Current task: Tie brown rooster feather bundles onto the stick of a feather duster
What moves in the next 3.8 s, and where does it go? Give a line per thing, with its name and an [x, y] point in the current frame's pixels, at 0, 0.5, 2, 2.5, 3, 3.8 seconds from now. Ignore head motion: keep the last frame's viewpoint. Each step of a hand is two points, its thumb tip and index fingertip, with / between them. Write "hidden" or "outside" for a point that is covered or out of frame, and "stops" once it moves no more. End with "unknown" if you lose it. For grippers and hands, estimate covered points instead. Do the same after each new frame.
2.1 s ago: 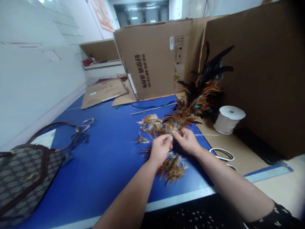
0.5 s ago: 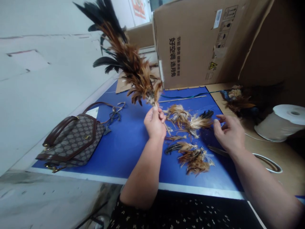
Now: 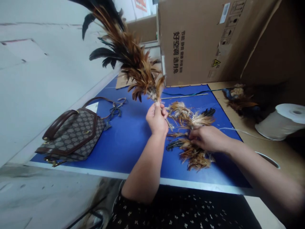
feather duster: [131, 59] [142, 53] [214, 82] [239, 93] stops
small brown feather bundle: [180, 144] [191, 124] [221, 107] hidden hidden hidden
left hand: [158, 99]/[162, 105] [165, 101]/[168, 108] unknown
right hand: [193, 140]/[191, 141] [196, 128]/[198, 130] [200, 121]/[201, 122] [202, 117]/[207, 127] unknown

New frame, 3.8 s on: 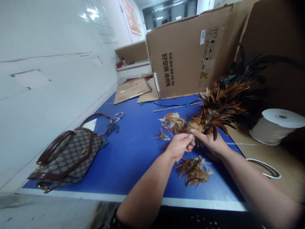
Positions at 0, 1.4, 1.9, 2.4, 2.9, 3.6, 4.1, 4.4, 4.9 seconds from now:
feather duster: [222, 105] [220, 104] [223, 101] [220, 90] [180, 83] [185, 77] [196, 79] [202, 80] [216, 90]
white binding ribbon: [236, 144] [236, 144] [236, 144] [236, 144] [234, 142] [230, 142] [230, 144] [231, 144] [197, 137]
left hand: [196, 135]/[193, 143] [190, 145]/[193, 139] [194, 142]/[195, 141] unknown
right hand: [191, 131]/[196, 135] [190, 131]/[190, 129] [190, 131]/[190, 129] [194, 131]/[194, 131] [197, 129]/[194, 120] [193, 133]/[193, 119] [192, 134]/[192, 135] [192, 134]/[193, 134] [198, 138]/[199, 134]

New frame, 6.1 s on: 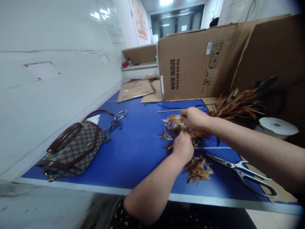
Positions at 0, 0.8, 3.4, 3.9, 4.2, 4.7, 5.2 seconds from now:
feather duster: [229, 111] [210, 93] [250, 113] [242, 108] [232, 99] [199, 89] [197, 89]
white binding ribbon: [186, 126] [194, 132] [212, 153] [212, 152] [206, 145] [200, 137] [201, 133]
left hand: [188, 138]/[190, 135] [192, 131]/[189, 137] [217, 150]/[212, 156] [209, 140]/[215, 153] [209, 141]/[212, 148] [197, 130]/[197, 135] [193, 126]/[191, 135]
right hand: [183, 118]/[184, 121] [197, 131]/[193, 132] [196, 137]/[197, 138] [188, 129]/[184, 127] unknown

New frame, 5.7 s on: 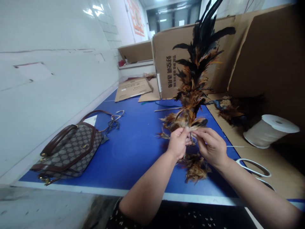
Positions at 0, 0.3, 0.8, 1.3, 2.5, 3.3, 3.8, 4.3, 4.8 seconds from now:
feather duster: [194, 86] [194, 84] [192, 86] [211, 87] [221, 93] [212, 90] [201, 103] [185, 120] [188, 115]
white binding ribbon: [193, 132] [195, 135] [196, 136] [198, 135] [199, 137] [196, 135] [190, 133] [188, 136] [188, 138]
left hand: [191, 127]/[188, 135] [191, 126]/[189, 136] [191, 126]/[189, 135] [196, 131]/[197, 138] [199, 135]/[194, 139] [195, 131]/[193, 135] [189, 129]/[189, 134] [184, 132]/[183, 137] [185, 132]/[184, 138]
right hand: [197, 138]/[192, 132] [200, 137]/[197, 136] [201, 138]/[199, 139] [195, 130]/[196, 135] [194, 132]/[201, 136] [191, 134]/[196, 140] [191, 133]/[194, 139] [189, 137]/[194, 144] [188, 138]/[197, 146]

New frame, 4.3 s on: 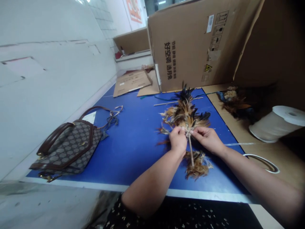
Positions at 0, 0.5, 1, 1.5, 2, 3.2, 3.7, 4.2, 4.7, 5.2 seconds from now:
white binding ribbon: [190, 132] [189, 133] [191, 131] [192, 133] [193, 129] [226, 127] [240, 93] [269, 76] [289, 47] [225, 134]
white ribbon spool: [277, 124] [277, 124] [277, 124] [277, 124] [277, 124] [277, 124] [295, 128] [273, 126] [275, 127] [275, 127]
left hand: [185, 127]/[184, 132] [187, 127]/[185, 133] [189, 129]/[188, 130] [193, 131]/[189, 131] [194, 136]/[191, 135] [196, 141]/[193, 142] [195, 141]/[192, 143] [195, 141]/[192, 143] [196, 141]/[192, 143] [191, 140]/[192, 141]
right hand: [190, 133]/[196, 139] [190, 134]/[199, 141] [191, 131]/[196, 138] [191, 135]/[199, 139] [189, 124]/[194, 126] [277, 100]/[297, 105] [250, 59]/[266, 66] [293, 22]/outside outside [190, 157]/[193, 156]

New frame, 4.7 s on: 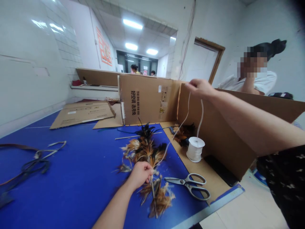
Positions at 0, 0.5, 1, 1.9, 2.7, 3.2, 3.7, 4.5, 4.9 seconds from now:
white binding ribbon: [187, 111] [173, 158] [151, 163] [152, 167] [152, 165] [152, 163] [156, 162] stops
left hand: [155, 171]/[152, 174] [151, 171]/[152, 172] [152, 168]/[151, 169] [154, 168]/[150, 168] [151, 172]/[149, 170] [149, 171]/[151, 173] [154, 169]/[159, 170] [152, 167]/[157, 167] [152, 167]/[153, 171]
right hand: [185, 86]/[187, 90] [150, 189]/[153, 188] [158, 168]/[153, 167] [153, 167]/[152, 169] [155, 173]/[155, 176] [156, 168]/[149, 165] [155, 166]/[154, 167] [155, 162]/[154, 160] [159, 161]/[156, 159]

